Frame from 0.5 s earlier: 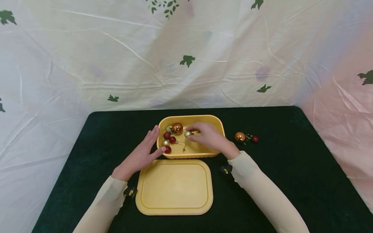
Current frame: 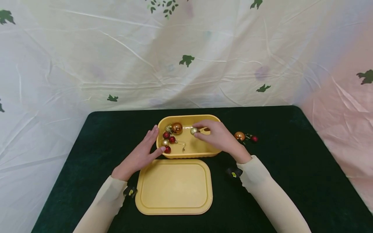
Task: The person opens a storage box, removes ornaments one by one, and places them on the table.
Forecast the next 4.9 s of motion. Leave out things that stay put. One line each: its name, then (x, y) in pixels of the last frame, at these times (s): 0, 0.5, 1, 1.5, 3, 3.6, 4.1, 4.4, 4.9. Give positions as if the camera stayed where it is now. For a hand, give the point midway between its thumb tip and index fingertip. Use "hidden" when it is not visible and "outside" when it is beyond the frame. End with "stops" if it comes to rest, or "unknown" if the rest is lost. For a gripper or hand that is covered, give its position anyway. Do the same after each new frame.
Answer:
small gold ball ornament: (194, 131) (203, 131) (215, 134) (228, 134) (261, 130) (267, 131) (268, 132) stops
right hand: (194, 131) (204, 132) (215, 134) (228, 134) (262, 129) (268, 130) (268, 131) (268, 131) (266, 132)

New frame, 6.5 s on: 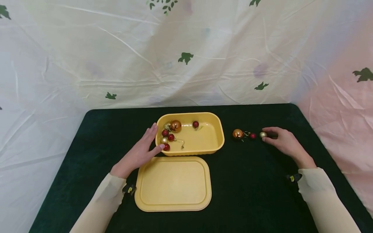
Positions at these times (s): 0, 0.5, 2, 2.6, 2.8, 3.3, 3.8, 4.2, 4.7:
right hand: (263, 133) (262, 127) (201, 124) (190, 121) (187, 120) (181, 120) (177, 120) (176, 123) (174, 127)

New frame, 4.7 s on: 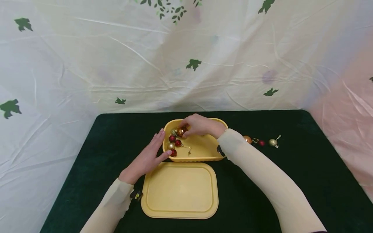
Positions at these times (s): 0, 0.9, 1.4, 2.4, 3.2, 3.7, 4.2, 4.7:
large copper ball ornament: (182, 133) (183, 133) (187, 127) (202, 130) (224, 134) (239, 135) (254, 135) (266, 135)
right hand: (181, 132) (182, 133) (185, 127) (201, 130) (224, 135) (239, 135) (255, 134) (267, 134)

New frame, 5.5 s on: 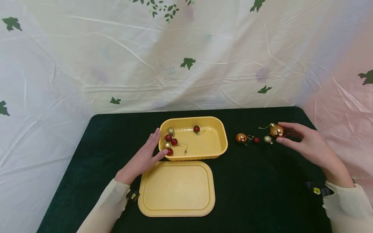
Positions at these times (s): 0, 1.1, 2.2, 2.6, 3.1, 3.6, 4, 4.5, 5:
right hand: (279, 131) (285, 133) (281, 136) (281, 137) (282, 136) (285, 132) (286, 128) (276, 127) (261, 129)

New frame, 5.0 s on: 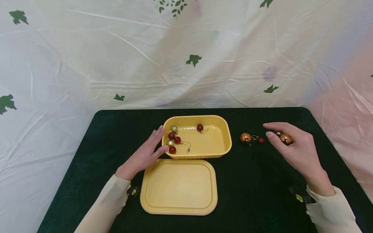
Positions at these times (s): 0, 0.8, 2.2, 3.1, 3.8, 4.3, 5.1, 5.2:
small red ball ornament: (177, 140) (177, 140) (177, 140) (177, 140) (178, 142) (179, 140) (184, 132) (186, 130)
right hand: (267, 130) (218, 136) (180, 133) (176, 139) (176, 143) (177, 140) (184, 132) (185, 131)

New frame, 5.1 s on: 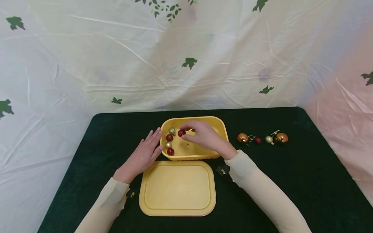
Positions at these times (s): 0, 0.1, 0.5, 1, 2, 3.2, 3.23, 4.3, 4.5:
small red ball ornament: (182, 133) (183, 132) (190, 128) (209, 125) (249, 126) (288, 130) (288, 130) (299, 135) (298, 136)
right hand: (181, 134) (182, 133) (190, 129) (209, 126) (249, 125) (288, 129) (289, 129) (299, 135) (298, 135)

